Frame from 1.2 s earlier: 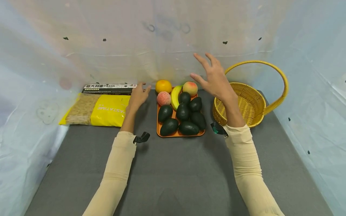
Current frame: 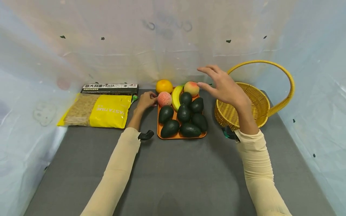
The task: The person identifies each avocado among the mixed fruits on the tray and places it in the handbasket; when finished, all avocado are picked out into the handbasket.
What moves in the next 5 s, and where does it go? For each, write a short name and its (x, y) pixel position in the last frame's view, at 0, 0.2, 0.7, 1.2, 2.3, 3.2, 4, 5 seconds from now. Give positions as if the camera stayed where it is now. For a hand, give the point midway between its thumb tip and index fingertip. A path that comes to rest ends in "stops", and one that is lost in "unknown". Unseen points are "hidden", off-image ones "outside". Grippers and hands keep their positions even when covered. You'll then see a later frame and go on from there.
right hand: (195, 77) (196, 82) (203, 90) (202, 101) (186, 124) (184, 128) (186, 132) (186, 131)

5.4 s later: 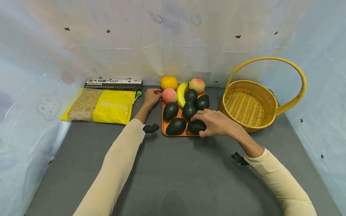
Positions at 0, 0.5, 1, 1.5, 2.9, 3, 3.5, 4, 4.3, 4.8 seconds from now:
dark green avocado: (198, 127) (206, 120) (219, 110) (234, 97) (245, 89) (245, 89) (247, 93) (237, 92) stops
right hand: (193, 128) (201, 120) (216, 108) (231, 96) (240, 85) (240, 85) (243, 90) (235, 90) (237, 89) (238, 90)

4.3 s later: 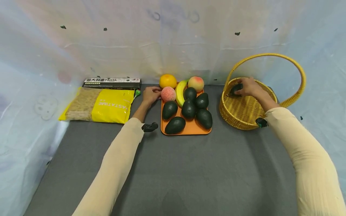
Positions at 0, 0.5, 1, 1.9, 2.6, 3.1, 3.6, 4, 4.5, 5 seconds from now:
right hand: (236, 87) (238, 88) (239, 86) (234, 91) (217, 104) (205, 114) (199, 118) stops

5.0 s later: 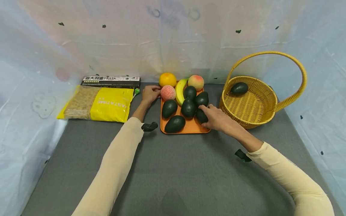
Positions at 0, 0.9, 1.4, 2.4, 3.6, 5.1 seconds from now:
dark green avocado: (202, 116) (212, 108) (227, 101) (256, 93) (256, 95) (253, 96)
right hand: (198, 117) (208, 109) (223, 101) (252, 89) (255, 92) (250, 89)

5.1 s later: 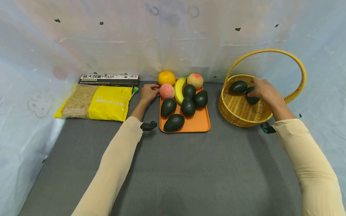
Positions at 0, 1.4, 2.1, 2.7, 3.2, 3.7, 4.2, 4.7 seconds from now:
dark green avocado: (174, 122) (174, 122) (174, 122) (174, 122) (173, 124) (172, 125) (173, 123) (178, 115)
right hand: (250, 88) (216, 97) (180, 121) (170, 121) (169, 126) (169, 126) (171, 124) (176, 117)

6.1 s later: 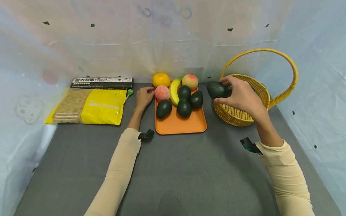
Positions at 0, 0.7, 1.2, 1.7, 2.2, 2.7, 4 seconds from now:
dark green avocado: (218, 90) (231, 91) (225, 93) (225, 95) (225, 95) (225, 95) hidden
right hand: (216, 92) (230, 93) (223, 99) (225, 98) (229, 96) (227, 91) (202, 96)

